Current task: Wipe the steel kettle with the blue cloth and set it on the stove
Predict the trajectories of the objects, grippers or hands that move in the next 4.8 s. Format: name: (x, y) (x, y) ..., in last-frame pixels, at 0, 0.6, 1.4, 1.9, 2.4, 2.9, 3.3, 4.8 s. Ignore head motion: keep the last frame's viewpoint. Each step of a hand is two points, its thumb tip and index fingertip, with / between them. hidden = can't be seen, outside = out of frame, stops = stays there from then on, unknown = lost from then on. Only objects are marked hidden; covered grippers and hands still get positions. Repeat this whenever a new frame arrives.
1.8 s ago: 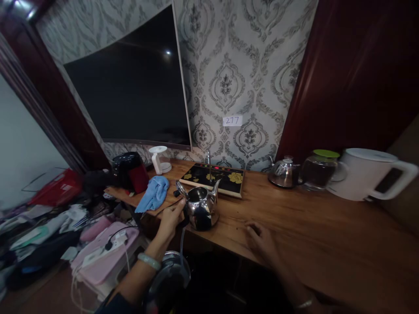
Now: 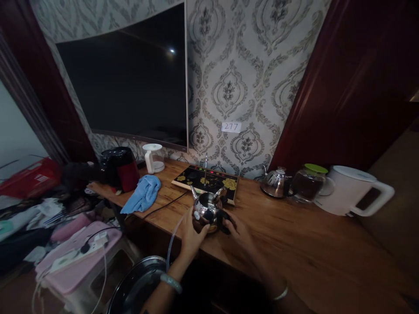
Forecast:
left hand: (204, 224)/(193, 207) (206, 225)/(192, 207) (207, 224)/(192, 206) (204, 224)/(191, 207) (203, 223)/(191, 208) (203, 223)/(190, 209) (203, 224)/(191, 209) (202, 171)/(200, 172)
right hand: (225, 220)/(220, 212) (228, 212)/(223, 211) (231, 214)/(224, 209) (231, 217)/(226, 211) (230, 217)/(225, 209) (230, 216)/(228, 208) (228, 211)/(227, 208) unknown

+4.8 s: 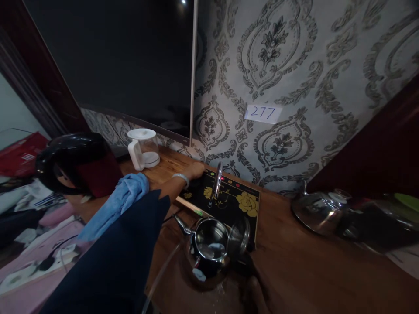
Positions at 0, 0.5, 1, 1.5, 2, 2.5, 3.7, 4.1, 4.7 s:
blue cloth: (118, 201) (118, 201) (118, 201) (118, 201) (118, 201) (118, 201) (120, 202) (65, 302) outside

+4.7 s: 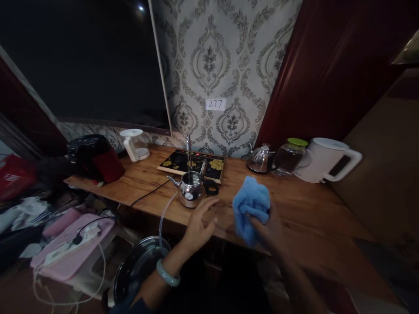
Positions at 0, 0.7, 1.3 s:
blue cloth: (251, 208) (243, 194) (241, 192)
left hand: (218, 218)/(220, 202) (180, 203)/(172, 196) (190, 201)/(176, 191)
right hand: (245, 210)/(254, 191) (237, 198)/(239, 189) (231, 194)/(235, 185)

